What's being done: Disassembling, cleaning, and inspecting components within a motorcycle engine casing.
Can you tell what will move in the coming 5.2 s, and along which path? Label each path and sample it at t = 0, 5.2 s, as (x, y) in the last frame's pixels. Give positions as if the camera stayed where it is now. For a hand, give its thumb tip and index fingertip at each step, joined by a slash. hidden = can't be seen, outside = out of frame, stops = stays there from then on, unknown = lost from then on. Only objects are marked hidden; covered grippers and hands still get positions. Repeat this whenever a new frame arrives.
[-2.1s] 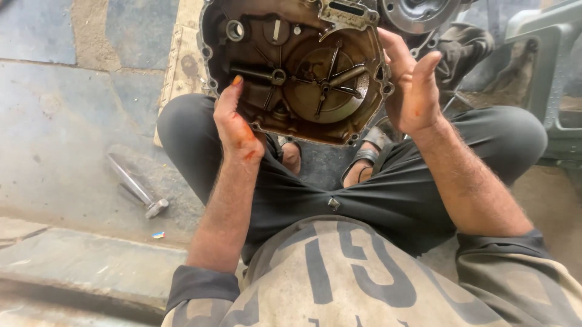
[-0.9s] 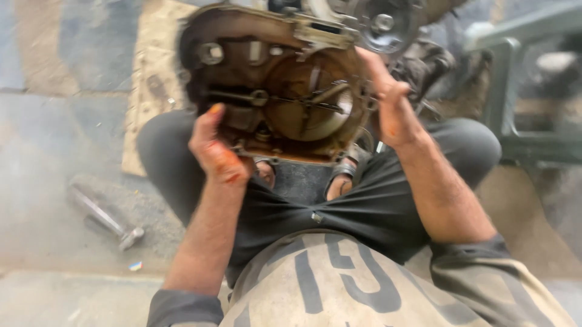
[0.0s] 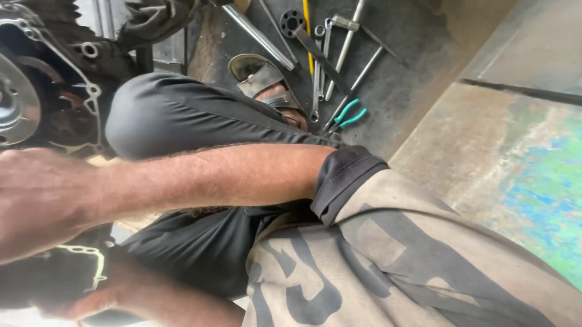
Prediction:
engine side cover with oily brown interior: (50, 272) (86, 222)
right hand: outside/(5, 224) (217, 166)/(221, 162)

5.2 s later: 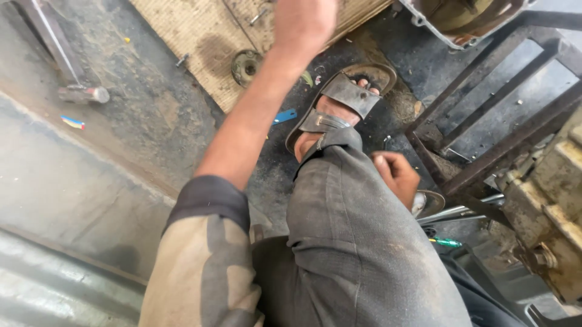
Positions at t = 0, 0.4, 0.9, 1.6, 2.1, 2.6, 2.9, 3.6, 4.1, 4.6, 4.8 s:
round metal rotor cap: (246, 67) (246, 67) (246, 67) (246, 67) (246, 67) (246, 67) (246, 67) (252, 69) (249, 44) stops
small dark metal fitting: hidden hidden (361, 1) (352, 19) (347, 51) (349, 83) (345, 80) (350, 78) (370, 74) (355, 43) (341, 19)
right hand: (378, 153)/(375, 151) (328, 11)/outside (361, 5)/outside (349, 23)/(361, 16) (344, 55)/(350, 47) (343, 81)/(344, 66) (340, 82)/(345, 60) (348, 80)/(352, 77) (376, 78)/(380, 74) (353, 54)/(355, 42) (337, 38)/(337, 8)

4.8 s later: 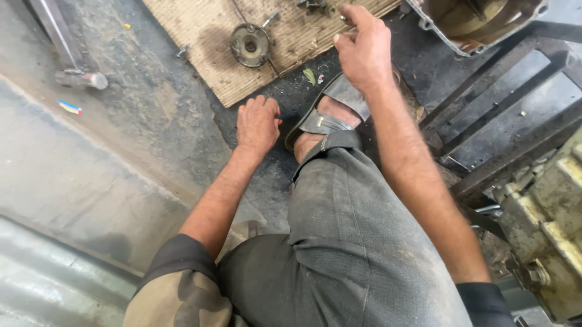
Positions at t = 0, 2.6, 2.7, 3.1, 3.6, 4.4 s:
engine side cover with oily brown interior: (473, 16) (473, 16) (473, 16) (473, 16) (460, 7) (444, 14)
blue hacksaw blade piece: hidden (413, 67) (413, 67) (423, 84) (431, 80) (443, 65)
left hand: (279, 119)/(276, 113) (340, 10)/outside (348, 6)/outside unknown
right hand: (340, 38)/(343, 8) (386, 85)/(388, 86) (388, 85)/(389, 85) (405, 85)/(407, 88) (422, 80)/(425, 72) (433, 62)/(440, 56)

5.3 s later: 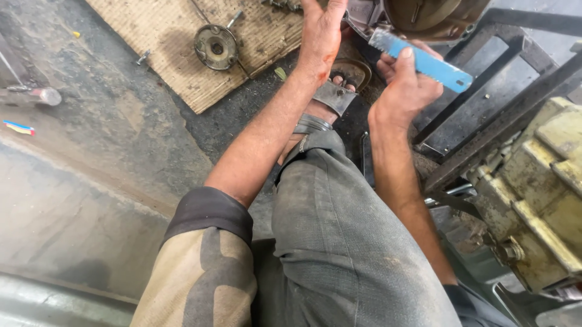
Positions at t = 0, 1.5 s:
blue hacksaw blade piece: (422, 62) (417, 83)
left hand: outside (330, 15)/outside
right hand: (413, 51)/(418, 43) (384, 65)/(383, 70)

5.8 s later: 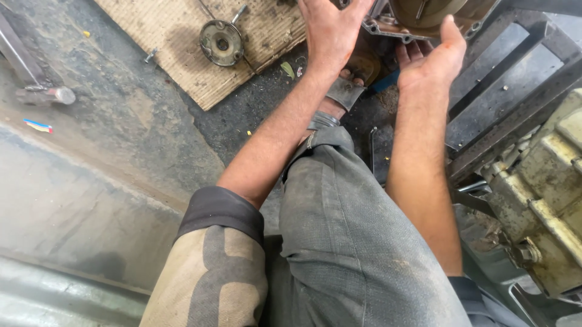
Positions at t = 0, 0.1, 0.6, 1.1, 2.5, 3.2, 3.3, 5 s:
engine side cover with oily brown interior: (423, 11) (425, 12) outside stops
round metal rotor cap: (222, 44) (222, 44) (230, 14) outside outside outside outside outside
right hand: (454, 21)/(447, 29) (452, 20)/(444, 22) (460, 66)/(448, 64) (485, 177)/(477, 165) outside outside outside outside

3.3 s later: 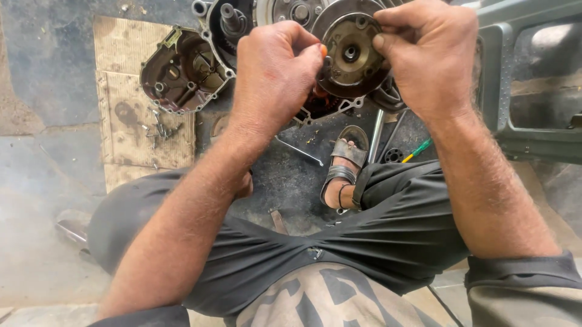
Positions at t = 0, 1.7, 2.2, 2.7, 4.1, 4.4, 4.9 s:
round metal rotor cap: (352, 50) (358, 50) (355, 55) (351, 55) (351, 55) (355, 29) outside
right hand: (379, 37)/(377, 16) (386, 50)/(397, 23) (384, 52)/(387, 34) (383, 44)/(388, 32) (359, 71)/(370, 21) (377, 61)/(378, 47) (435, 21)/(420, 18)

